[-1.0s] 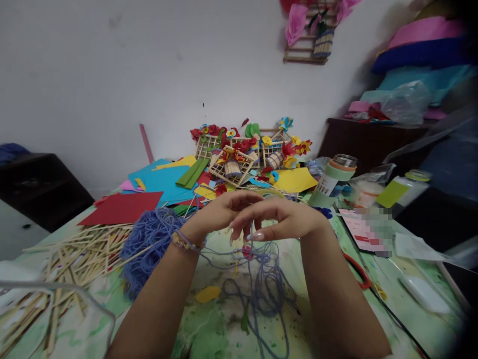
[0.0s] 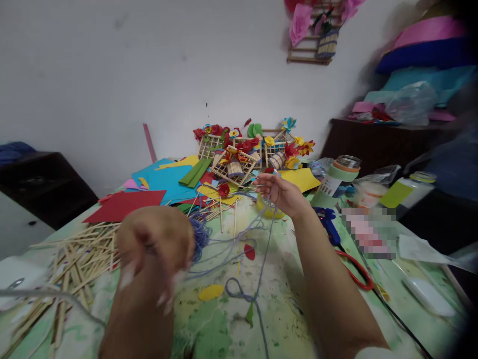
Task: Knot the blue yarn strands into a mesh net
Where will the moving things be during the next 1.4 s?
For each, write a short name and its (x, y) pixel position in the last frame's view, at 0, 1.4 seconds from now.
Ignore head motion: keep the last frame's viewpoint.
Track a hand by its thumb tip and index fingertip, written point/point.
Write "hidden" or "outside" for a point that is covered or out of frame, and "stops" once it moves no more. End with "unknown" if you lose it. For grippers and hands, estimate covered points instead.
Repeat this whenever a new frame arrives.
left hand: (165, 221)/(192, 217) (153, 143)/(186, 151)
right hand: (274, 172)/(260, 177) (320, 160)/(309, 156)

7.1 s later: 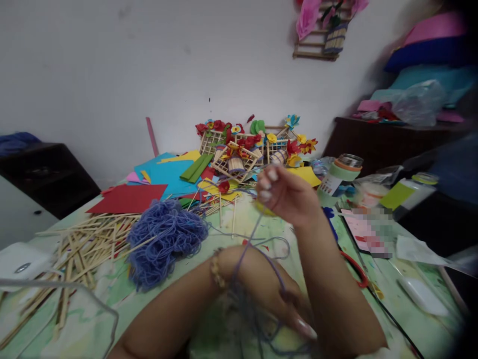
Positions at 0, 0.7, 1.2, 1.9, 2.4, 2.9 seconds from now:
right hand: (276, 165)/(271, 183) (264, 184)/(250, 203) (330, 166)/(335, 168) (249, 180)/(251, 181) (280, 190)/(281, 190) (270, 182)/(273, 185)

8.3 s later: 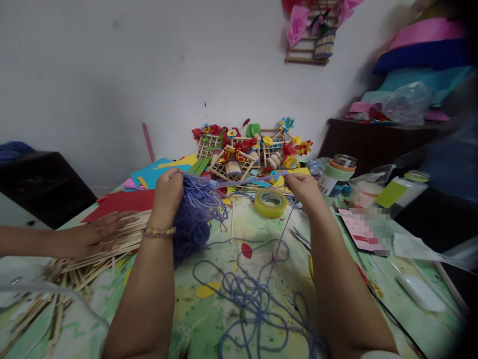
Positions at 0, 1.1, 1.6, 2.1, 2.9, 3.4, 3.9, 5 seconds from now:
tangled blue yarn bundle: (194, 212) (196, 211) (220, 223) (207, 219) (210, 220) (210, 221) (212, 225) (196, 226)
left hand: (180, 178)/(186, 179) (174, 176)/(174, 179) (241, 194)/(240, 176) (222, 182)/(219, 191) (221, 177)/(220, 185) (217, 187)/(219, 206) (224, 206)/(229, 213) (195, 201)/(197, 206)
right hand: (285, 178)/(289, 186) (275, 183)/(276, 193) (255, 185)/(258, 195) (293, 181)/(294, 185) (317, 175)/(316, 176) (320, 176)/(319, 176) unknown

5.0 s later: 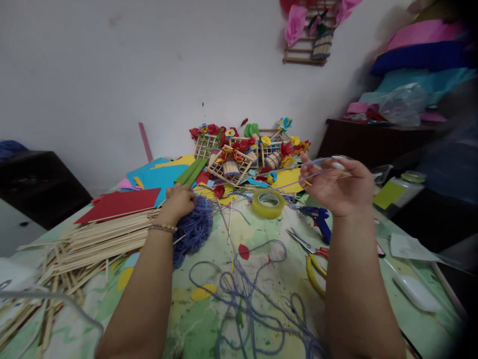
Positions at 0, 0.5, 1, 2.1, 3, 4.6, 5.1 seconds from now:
tangled blue yarn bundle: (193, 227) (174, 228) (180, 234) (166, 229) stops
left hand: (192, 202)/(193, 207) (159, 206)/(158, 208) (184, 212)/(190, 212) (206, 172)/(209, 169) (107, 158)/(118, 166) (221, 188)/(217, 200) (268, 211)/(276, 229)

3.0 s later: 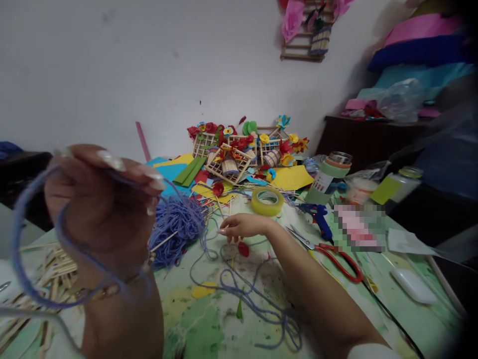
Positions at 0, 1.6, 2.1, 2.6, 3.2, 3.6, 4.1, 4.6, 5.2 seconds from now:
long blue yarn strand: (243, 287) (246, 290) (247, 295) (241, 266) (246, 291) (249, 291) (245, 278) (236, 225) (388, 238)
left hand: (101, 156)/(114, 165) (219, 187)/(216, 199) (266, 208)/(274, 225) (322, 339)/(349, 353) (239, 180)/(239, 191) (292, 231)/(292, 237) (246, 194)/(244, 205) (313, 262)/(334, 266) (235, 180)/(236, 187)

